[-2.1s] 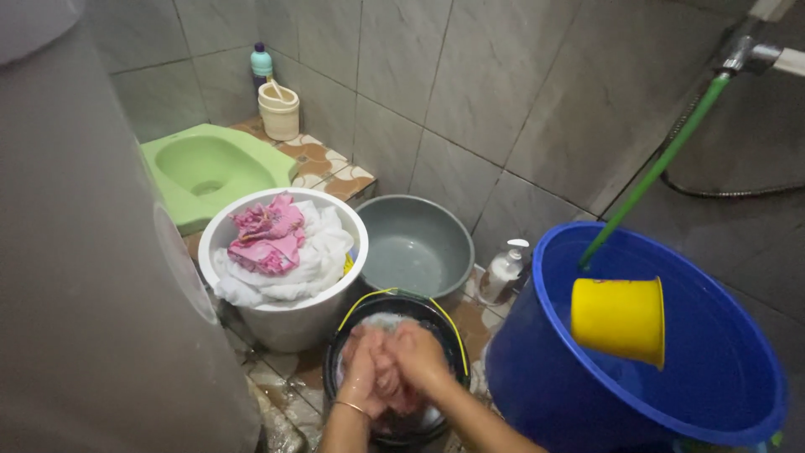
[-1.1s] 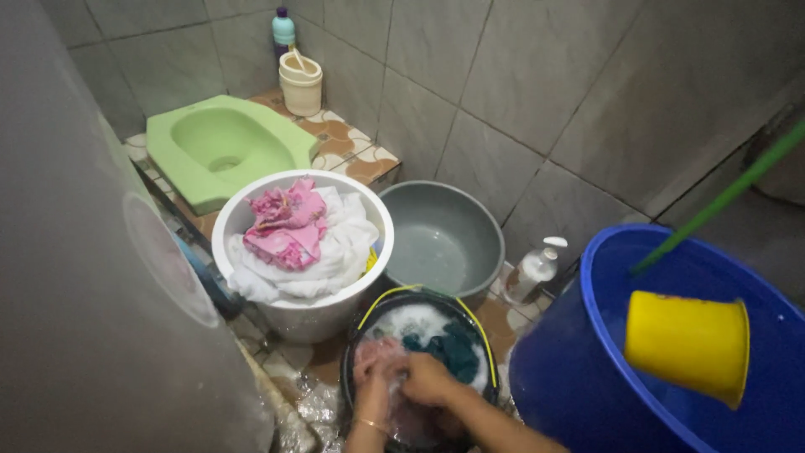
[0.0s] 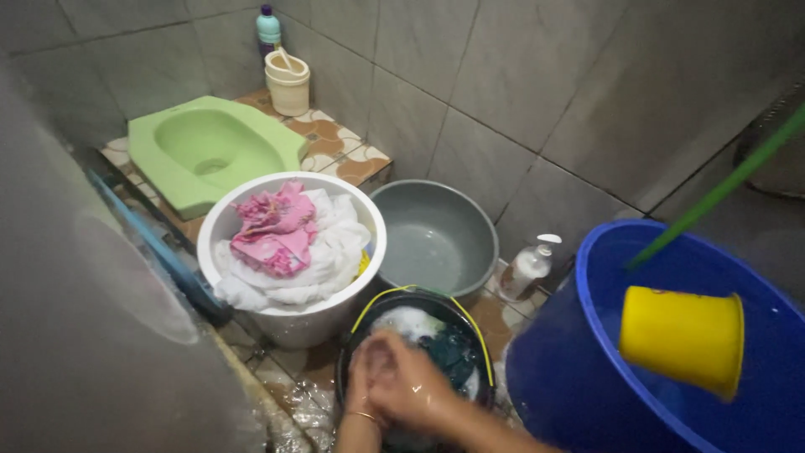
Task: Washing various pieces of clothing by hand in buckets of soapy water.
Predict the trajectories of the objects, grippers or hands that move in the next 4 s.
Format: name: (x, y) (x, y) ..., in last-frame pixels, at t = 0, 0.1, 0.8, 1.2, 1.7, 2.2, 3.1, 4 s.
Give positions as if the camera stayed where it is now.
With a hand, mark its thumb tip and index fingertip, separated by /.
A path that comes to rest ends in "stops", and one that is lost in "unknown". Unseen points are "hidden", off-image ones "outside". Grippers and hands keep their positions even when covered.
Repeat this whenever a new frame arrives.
dusty rose-brown garment: (381, 365) (379, 370) (387, 356) (381, 377) (400, 355) (376, 370) (383, 371) (407, 370)
left hand: (364, 354)/(383, 349) (367, 339)/(382, 338) (376, 348)/(388, 339) (363, 343)/(378, 348) (381, 351)/(378, 345) (360, 334)/(393, 335) (350, 358)/(378, 350) (420, 413)/(416, 381)
right hand: (379, 383)/(372, 346) (375, 386)/(370, 358) (380, 375)/(376, 356) (370, 366)/(371, 356) (387, 403)/(381, 372) (372, 355)/(381, 349) (391, 382)/(386, 366) (397, 347)/(394, 358)

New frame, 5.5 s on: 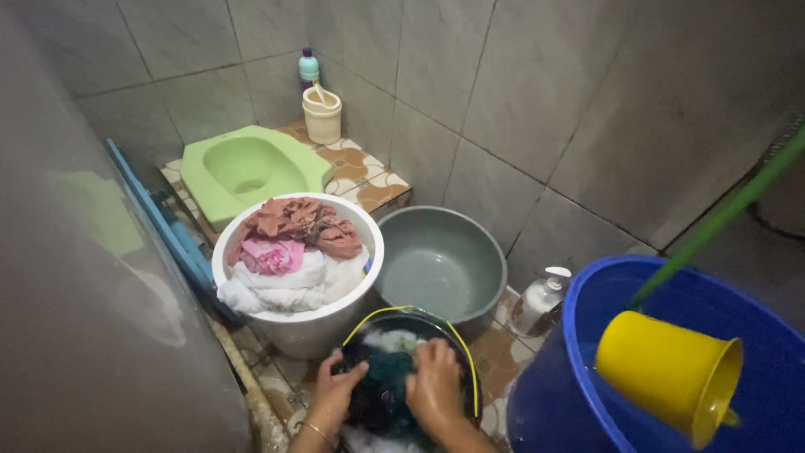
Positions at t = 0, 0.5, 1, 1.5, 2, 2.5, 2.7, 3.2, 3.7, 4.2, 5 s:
dark teal garment: (384, 384) (382, 388) (394, 392) (380, 382) (393, 397) (374, 397) (397, 370) (412, 347) (404, 405) (375, 396) (436, 390)
left hand: (362, 365)/(351, 363) (385, 397)/(376, 393) (374, 379)/(369, 376) (389, 401)/(372, 409) (374, 377)/(370, 381) (384, 416)/(363, 382) (386, 396)/(357, 344) (398, 361)/(396, 321) (385, 405)/(371, 382) (359, 349)/(394, 369) (463, 430)/(447, 425)
right hand: (409, 372)/(419, 351) (378, 389)/(382, 378) (420, 370)/(421, 345) (383, 391)/(386, 380) (424, 380)/(426, 354) (390, 391)/(393, 372) (393, 348)/(389, 329) (424, 371)/(421, 340) (405, 430)/(386, 392) outside/(345, 440) (408, 356)/(403, 356)

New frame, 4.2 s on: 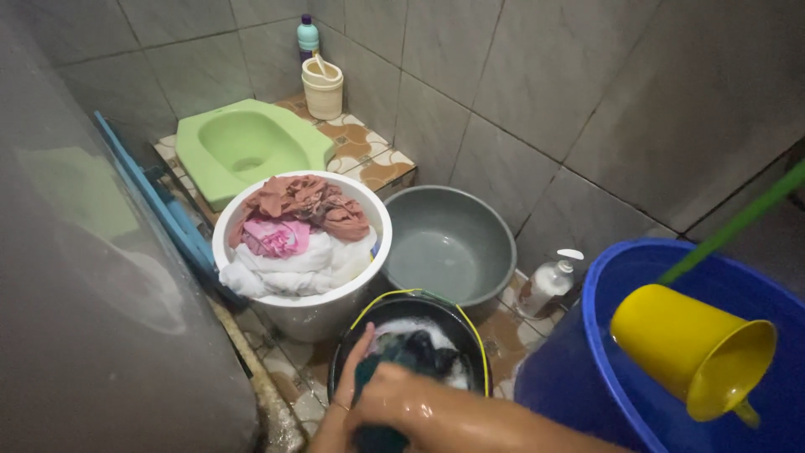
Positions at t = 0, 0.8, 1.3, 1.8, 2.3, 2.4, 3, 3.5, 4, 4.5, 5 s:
dark teal garment: (390, 375) (449, 370) (375, 229) (273, 206) (289, 216) stops
olive green garment: (405, 361) (405, 361) (405, 361) (405, 361) (395, 364) (388, 363) (407, 362) (393, 372) (384, 356) (441, 378) (398, 329)
left hand: (368, 328)/(403, 348) (477, 408)/(461, 403) (364, 289)/(370, 280) (316, 253)/(300, 216) (380, 358)/(381, 358) (372, 356)/(388, 363) (364, 399)/(366, 373) (359, 389)/(364, 376) (381, 388)/(366, 377) (370, 381)/(366, 376) (358, 378)/(361, 366)
right hand: (403, 445)/(361, 418) (415, 335)/(410, 335) (371, 222)/(385, 203) (359, 291)/(351, 282) (384, 378)/(384, 374) (368, 385)/(374, 380) (407, 411)/(388, 394) (391, 323)/(395, 325) (424, 310)/(422, 306) (401, 414)/(402, 392) (419, 298)/(411, 300)

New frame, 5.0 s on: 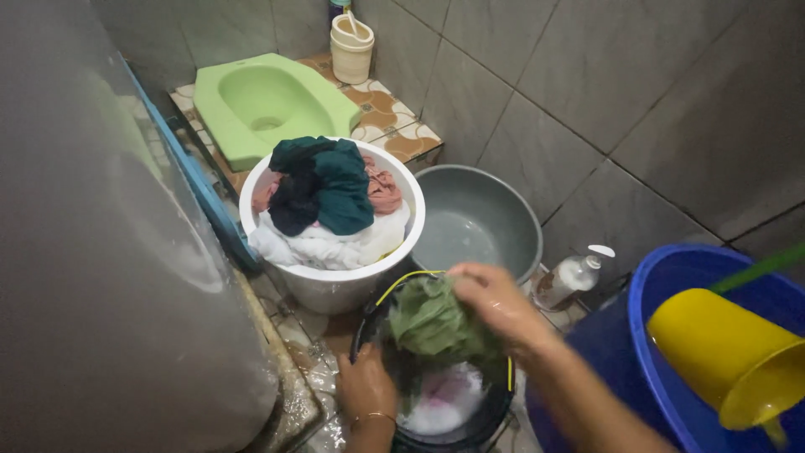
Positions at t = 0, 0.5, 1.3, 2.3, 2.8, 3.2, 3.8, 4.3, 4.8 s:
olive green garment: (436, 323) (451, 330) (438, 340) (428, 353) (429, 348) (424, 347) (465, 346) (466, 373) (324, 123)
light pink garment: (443, 394) (443, 394) (443, 394) (443, 394) (443, 394) (443, 394) (443, 394) (443, 394) (436, 361)
left hand: (372, 361)/(375, 348) (379, 365)/(379, 355) (379, 363)/(380, 350) (406, 344)/(397, 331) (411, 326)/(426, 326) (409, 338)/(397, 330) (427, 328)/(449, 323) (489, 427)/(486, 394) (341, 105)/(276, 62)
right hand: (452, 289)/(442, 290) (456, 324)/(471, 303) (443, 312)/(436, 316) (427, 347)/(427, 329) (441, 361)/(449, 336) (422, 379)/(418, 357) (495, 329)/(491, 308) (445, 346)/(442, 350) (386, 164)/(410, 143)

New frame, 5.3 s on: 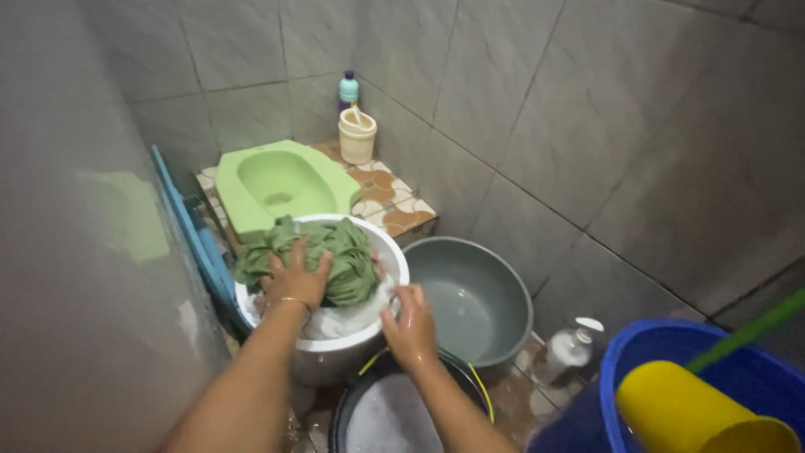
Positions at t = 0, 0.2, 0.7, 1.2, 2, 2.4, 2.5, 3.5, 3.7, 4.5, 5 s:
light pink garment: (419, 393) (422, 393) (411, 419) (417, 414) (423, 440) (393, 434) (406, 423) (397, 431) (407, 422) (415, 409) (426, 415)
left hand: (331, 256)/(304, 238) (327, 259)/(293, 237) (378, 394)/(380, 395) (393, 437)/(395, 418) (423, 434)/(409, 422) unknown
right hand: (385, 312)/(393, 296) (412, 376)/(413, 377) (369, 423)/(375, 429) (427, 423)/(428, 414) (428, 414)/(432, 392) (397, 435)/(396, 438) (402, 431)/(402, 436) (411, 428)/(422, 434) (429, 424)/(427, 395) (438, 371)/(432, 370) (451, 383)/(460, 373)

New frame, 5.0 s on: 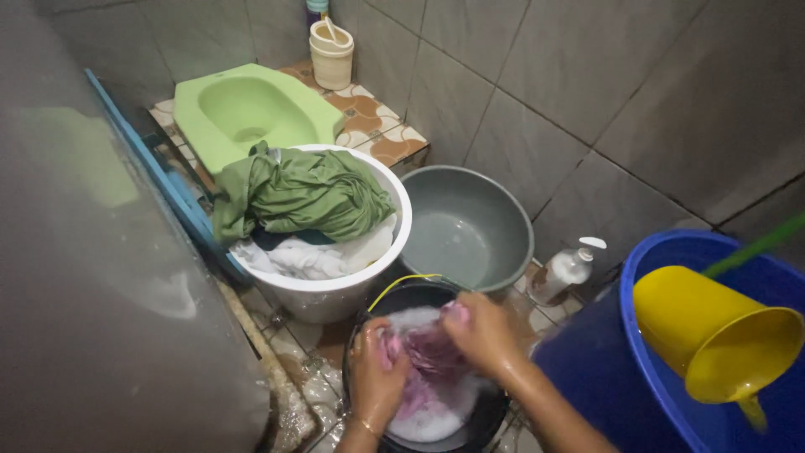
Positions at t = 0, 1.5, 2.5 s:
light pink garment: (425, 356) (406, 358) (395, 349)
left hand: (404, 349)/(391, 330) (393, 346)/(409, 354) (384, 353)/(396, 368)
right hand: (448, 321)/(457, 311) (394, 366)/(398, 372) (398, 366)/(402, 342)

